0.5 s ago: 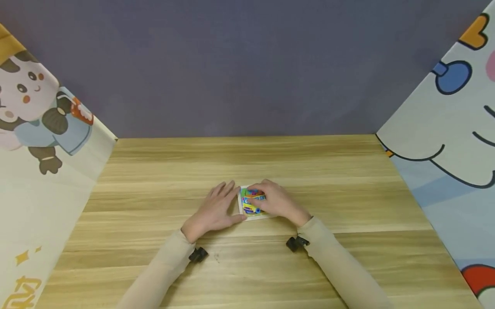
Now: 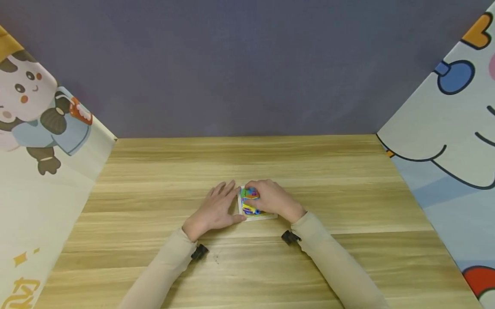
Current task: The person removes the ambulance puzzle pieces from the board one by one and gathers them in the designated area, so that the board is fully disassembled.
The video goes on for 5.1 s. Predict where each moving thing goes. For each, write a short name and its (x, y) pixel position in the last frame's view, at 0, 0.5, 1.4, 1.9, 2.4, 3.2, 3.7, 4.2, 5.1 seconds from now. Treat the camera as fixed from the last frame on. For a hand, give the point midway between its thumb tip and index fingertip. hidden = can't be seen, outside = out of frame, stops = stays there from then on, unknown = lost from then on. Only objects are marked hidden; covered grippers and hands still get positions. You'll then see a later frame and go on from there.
green and blue puzzle piece: (244, 193) (245, 193) (244, 194) (244, 193) (245, 193) (245, 192) (248, 191) (255, 190) (271, 185)
right hand: (245, 197) (246, 199) (243, 201) (245, 201) (245, 199) (246, 193) (251, 192) (258, 191) (274, 186)

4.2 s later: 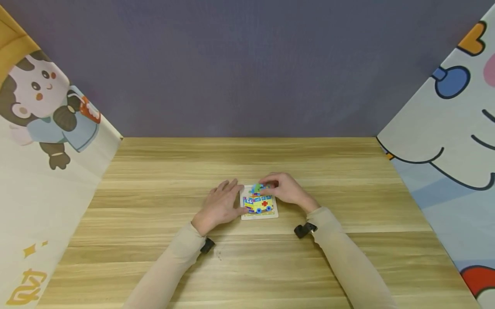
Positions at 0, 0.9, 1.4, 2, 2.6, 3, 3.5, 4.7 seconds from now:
green and blue puzzle piece: (258, 189) (273, 184) (280, 182) (290, 177) (301, 171) (305, 171) (305, 171) hidden
right hand: (260, 189) (276, 185) (284, 181) (295, 176) (306, 171) (309, 169) (310, 169) (287, 179)

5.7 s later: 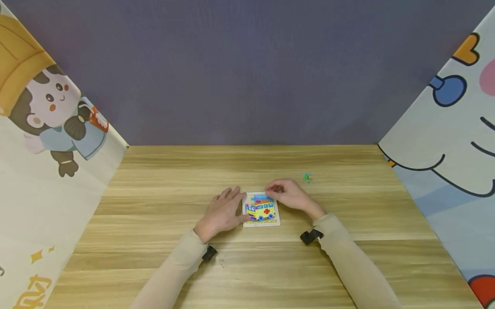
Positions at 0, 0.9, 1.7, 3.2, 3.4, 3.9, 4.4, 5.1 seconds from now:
blue puzzle piece with red edge: (260, 197) (259, 197) (259, 196) (260, 199) (260, 199) (263, 199) (269, 196) (278, 193)
right hand: (267, 193) (252, 200) (253, 200) (258, 203) (259, 204) (264, 203) (270, 199) (281, 197)

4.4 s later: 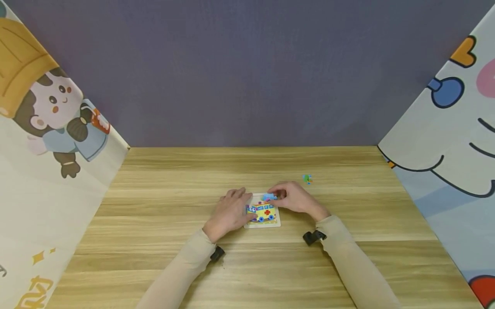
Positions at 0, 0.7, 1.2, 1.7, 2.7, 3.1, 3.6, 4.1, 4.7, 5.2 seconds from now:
blue puzzle piece with red edge: (269, 197) (279, 194) (287, 192) (297, 189) (314, 182) (319, 178) stops
right hand: (271, 200) (281, 198) (290, 195) (299, 193) (318, 184) (324, 179) (326, 179) (324, 179) (323, 178) (317, 180)

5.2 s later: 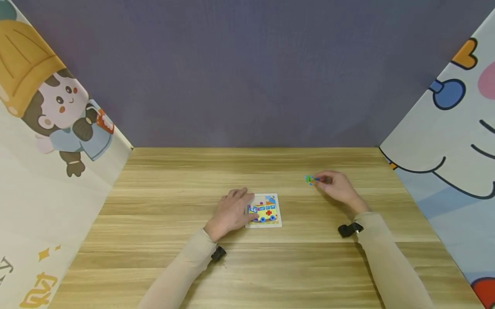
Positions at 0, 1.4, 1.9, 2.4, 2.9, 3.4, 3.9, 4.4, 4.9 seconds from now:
right hand: (318, 181) (296, 190) (285, 194) (275, 196) (272, 197) stops

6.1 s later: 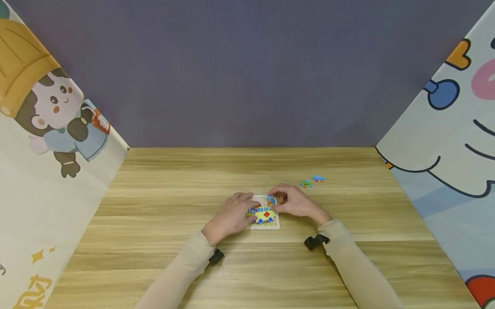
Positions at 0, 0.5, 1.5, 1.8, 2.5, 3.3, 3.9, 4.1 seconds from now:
blue and orange puzzle piece: (271, 201) (274, 199) (292, 193) (299, 192) (316, 189) (331, 184) stops
right hand: (271, 204) (274, 202) (294, 196) (300, 194) (317, 191) (332, 185) stops

